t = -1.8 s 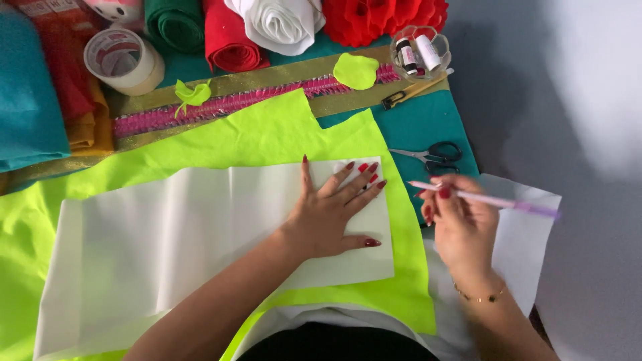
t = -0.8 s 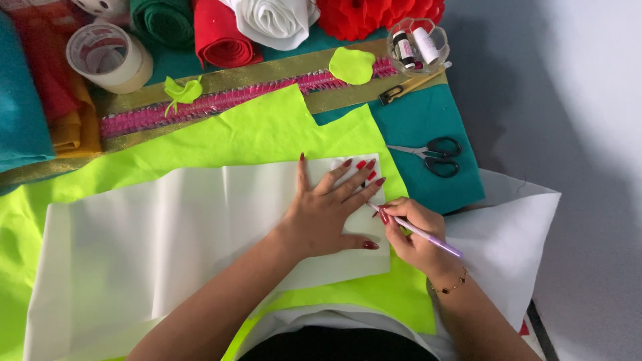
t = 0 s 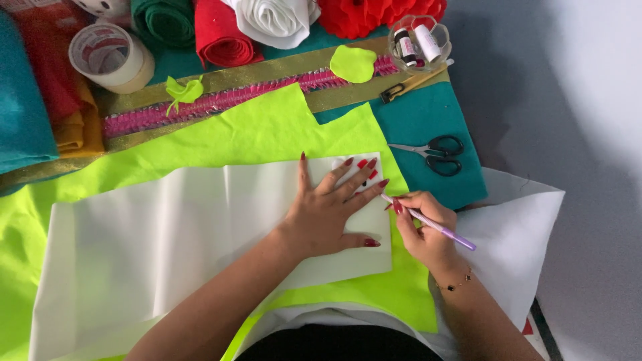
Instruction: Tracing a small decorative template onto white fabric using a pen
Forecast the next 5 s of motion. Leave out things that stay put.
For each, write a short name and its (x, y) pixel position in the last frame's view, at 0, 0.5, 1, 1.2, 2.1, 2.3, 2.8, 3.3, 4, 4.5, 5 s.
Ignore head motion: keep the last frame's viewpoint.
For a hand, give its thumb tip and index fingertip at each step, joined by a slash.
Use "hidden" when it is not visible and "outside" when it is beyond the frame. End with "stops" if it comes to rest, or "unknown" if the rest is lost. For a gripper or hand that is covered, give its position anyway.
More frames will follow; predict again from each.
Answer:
pink and purple pen: (428, 222) (422, 230) (419, 229) (423, 225) (465, 205) (465, 204) (452, 220) (446, 224) (449, 224) (408, 256) (384, 249)
left hand: (378, 242)/(381, 185) (376, 242)/(378, 183) (376, 242)/(380, 184) (376, 240)/(380, 184) (362, 196)/(371, 173) (358, 194)/(368, 168) (365, 199)/(373, 182) (377, 233)/(377, 178) (335, 206)/(375, 190) (334, 226)/(372, 195) (332, 246)/(369, 193)
right hand: (402, 206)/(401, 207) (396, 215)/(394, 217) (393, 213)/(391, 214) (398, 207)/(397, 207) (444, 191)/(438, 188) (447, 191)/(439, 188) (423, 205)/(420, 202) (414, 210)/(413, 206) (420, 208)/(415, 202) (383, 241)/(380, 233) (364, 241)/(364, 232)

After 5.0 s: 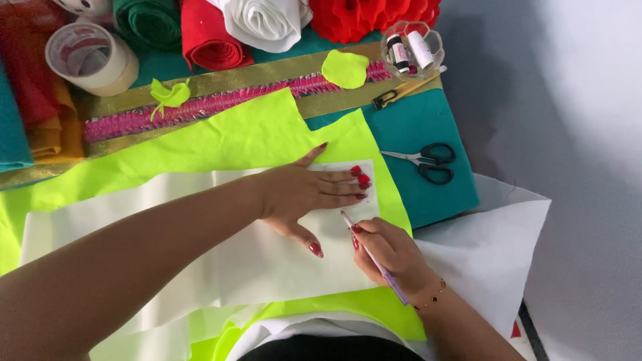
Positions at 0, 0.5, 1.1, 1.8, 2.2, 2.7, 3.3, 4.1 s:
pink and purple pen: (375, 258) (368, 256) (380, 255) (400, 248) (410, 246) (378, 251) (367, 253) (392, 247)
right hand: (355, 249)/(355, 240) (347, 241)/(348, 233) (360, 239)/(360, 234) (379, 229)/(382, 228) (383, 228)/(386, 227) (359, 236)/(358, 233) (347, 238)/(349, 231) (371, 228)/(373, 227)

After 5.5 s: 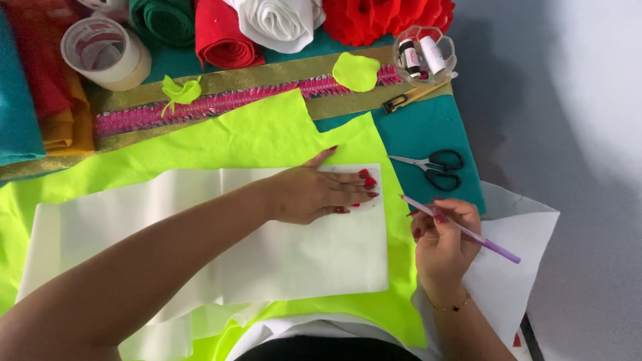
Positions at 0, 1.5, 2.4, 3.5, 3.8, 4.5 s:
pink and purple pen: (460, 229) (421, 222) (389, 214) (371, 221) (374, 219) (388, 213)
left hand: (344, 209)/(370, 199) (345, 216)/(370, 201) (321, 262)/(367, 203) stops
right hand: (446, 215)/(435, 204) (393, 215)/(388, 210) (359, 214)/(355, 214) (347, 219)/(344, 214) (351, 218)/(348, 213) (362, 214)/(358, 213)

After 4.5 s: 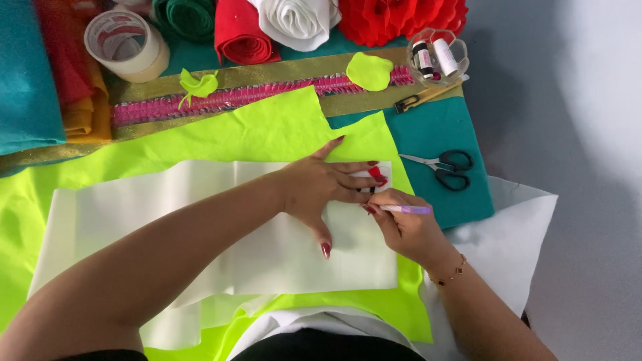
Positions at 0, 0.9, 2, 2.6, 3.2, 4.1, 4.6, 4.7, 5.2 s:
pink and purple pen: (397, 209) (413, 207) (436, 201) (424, 203) (410, 207) (410, 205) (443, 171) (444, 170) (435, 175)
left hand: (329, 259)/(375, 200) (330, 257)/(377, 204) (332, 258)/(378, 203) (336, 254)/(377, 202) (336, 254)/(374, 203) (334, 254)/(374, 202) (330, 257)/(376, 197) (338, 258)/(376, 194) (416, 282)/(409, 202)
right hand: (372, 209)/(368, 207) (388, 205)/(382, 209) (407, 198)/(404, 200) (397, 202)/(389, 205) (381, 205)/(375, 210) (375, 208)/(369, 207) (428, 168)/(418, 165) (429, 167)/(416, 165) (415, 173)/(402, 173)

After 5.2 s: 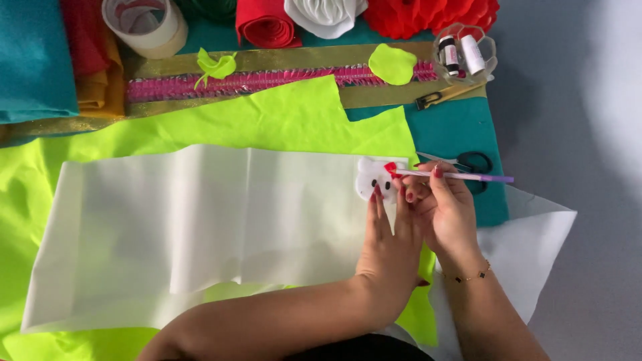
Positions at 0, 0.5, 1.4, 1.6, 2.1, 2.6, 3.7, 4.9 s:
pink and purple pen: (454, 175) (430, 185) (358, 179) (359, 176) (365, 165) (362, 171) (375, 143) (365, 162)
left hand: (425, 282)/(425, 202) (398, 273)/(442, 238) (391, 256)/(434, 234) (386, 262)/(433, 233) (389, 265)/(428, 235) (390, 265)/(428, 238) (389, 251)/(429, 217) (430, 286)/(447, 233)
right hand: (434, 172)/(420, 172) (394, 201)/(386, 197) (357, 191)/(363, 203) (356, 191)/(362, 202) (358, 188)/(358, 195) (358, 190)/(359, 199) (359, 172)/(358, 180) (354, 184)/(355, 190)

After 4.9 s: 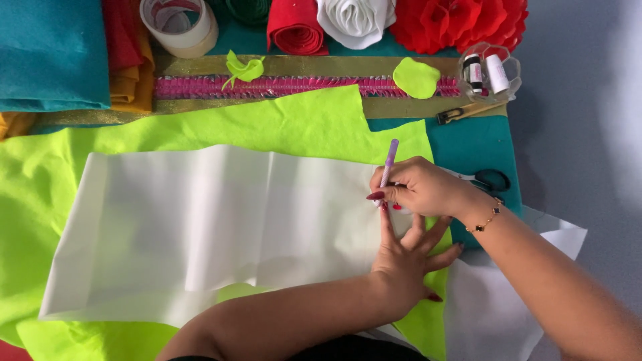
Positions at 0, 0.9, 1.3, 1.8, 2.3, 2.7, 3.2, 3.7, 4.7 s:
pink and purple pen: (386, 171) (483, 184) (512, 208) (526, 198) (526, 194) (422, 155) (416, 149) (398, 145) (429, 125)
left hand: (441, 300)/(461, 248) (433, 327)/(466, 255) (425, 275)/(410, 192) (419, 274)/(410, 197) (425, 269)/(410, 199) (414, 264)/(410, 203) (403, 240)/(410, 211) (412, 270)/(417, 210) (428, 263)/(411, 189)
right hand: (373, 192)/(374, 198) (450, 174)/(437, 170) (476, 191)/(468, 165) (498, 178)/(483, 157) (491, 177)/(474, 167) (387, 173)/(378, 177) (389, 167)/(386, 170) (378, 168)/(376, 172) (392, 151)/(391, 154)

